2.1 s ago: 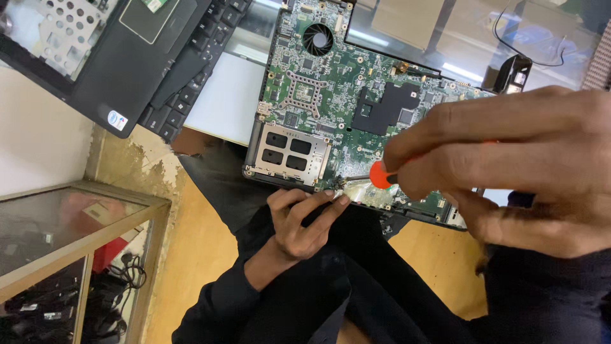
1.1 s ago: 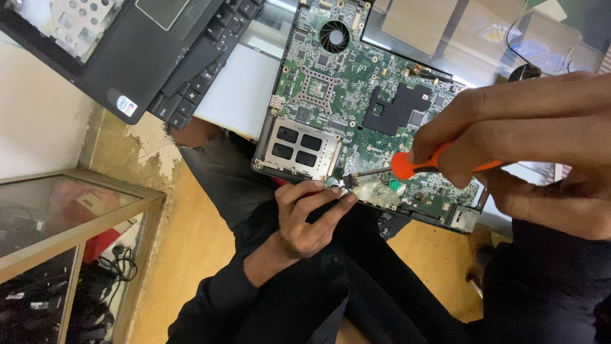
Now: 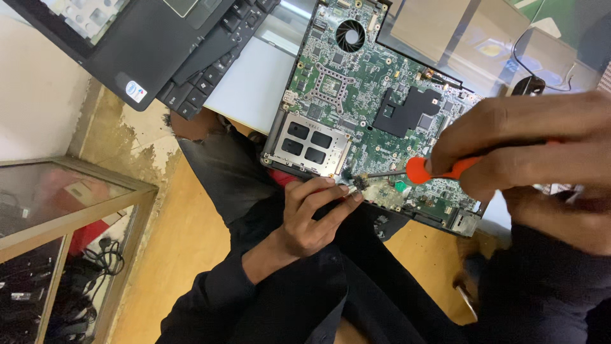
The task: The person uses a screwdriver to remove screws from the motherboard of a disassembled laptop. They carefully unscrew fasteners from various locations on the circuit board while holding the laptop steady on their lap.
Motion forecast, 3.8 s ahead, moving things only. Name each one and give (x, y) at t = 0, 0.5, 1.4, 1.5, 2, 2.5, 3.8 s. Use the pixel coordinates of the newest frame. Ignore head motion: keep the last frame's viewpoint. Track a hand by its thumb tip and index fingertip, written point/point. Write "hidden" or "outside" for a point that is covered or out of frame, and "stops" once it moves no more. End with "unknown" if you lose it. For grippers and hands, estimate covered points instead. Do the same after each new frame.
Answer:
orange and black screwdriver: (420, 170) (393, 191) (387, 190) (382, 189) (390, 197) (399, 194) (405, 191)
left hand: (356, 202)/(360, 199) (355, 203)/(359, 201) (355, 202)/(359, 202) (355, 200)/(359, 201) (354, 199)/(360, 199) (353, 196)/(360, 201) (332, 195)/(363, 206)
right hand: (489, 181)/(459, 195) (441, 256)/(402, 203) (403, 248)/(391, 175) (391, 255)/(382, 204) (420, 273)/(398, 199) (455, 278)/(413, 204) (456, 240)/(413, 191)

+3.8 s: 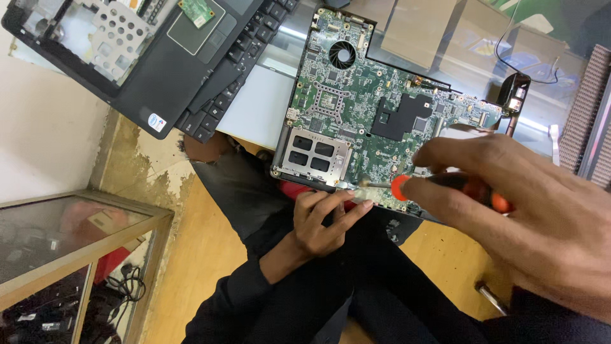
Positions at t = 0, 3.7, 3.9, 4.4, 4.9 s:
orange and black screwdriver: (403, 187) (453, 118) (450, 115) (445, 125) (438, 134)
left hand: (340, 200)/(369, 208) (357, 151)/(345, 150) (359, 151)/(352, 146) (371, 143)/(367, 141) (361, 134)/(367, 128)
right hand: (454, 227)/(409, 185) (475, 134)/(469, 103) (472, 134)/(465, 100) (454, 156)/(460, 110) (472, 173)/(447, 136)

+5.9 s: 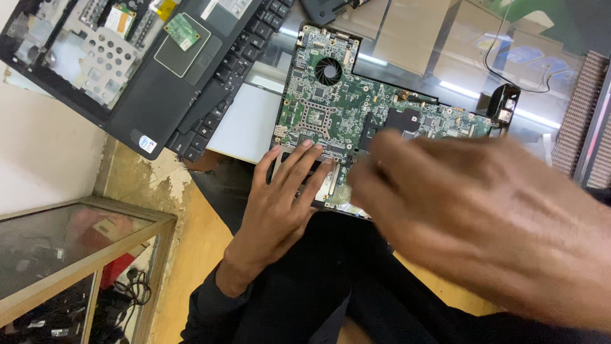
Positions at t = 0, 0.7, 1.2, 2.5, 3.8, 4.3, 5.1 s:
orange and black screwdriver: (410, 162) (410, 161) (419, 160) (400, 166) hidden hidden (536, 166)
left hand: (310, 192)/(331, 162) (311, 201)/(333, 162) (301, 194)/(333, 161) (310, 192)/(339, 158) (348, 166)/(355, 158) (351, 158)/(351, 160) (361, 152)/(354, 163)
right hand: (393, 199)/(391, 191) (415, 216)/(389, 169) (431, 227)/(390, 167) (425, 207)/(402, 144) unknown

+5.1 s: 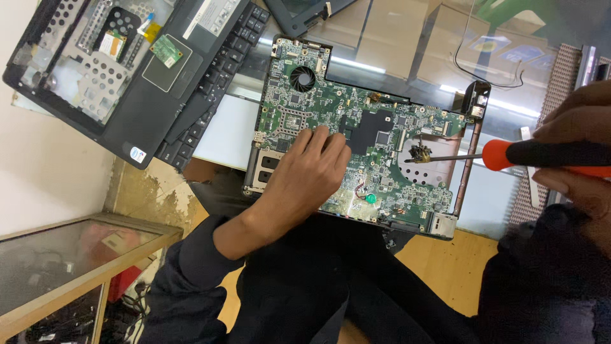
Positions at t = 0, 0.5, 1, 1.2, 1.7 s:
orange and black screwdriver: (503, 155) (503, 154) (506, 157) (487, 164) (469, 177)
left hand: (337, 152)/(331, 162) (332, 163)/(333, 164) (339, 162)/(332, 159) (359, 176)/(354, 170) (384, 188)/(393, 160)
right hand: (533, 179)/(536, 141) (535, 179)/(526, 144) (538, 181)/(532, 142) (526, 198)/(514, 152) (510, 208)/(498, 170)

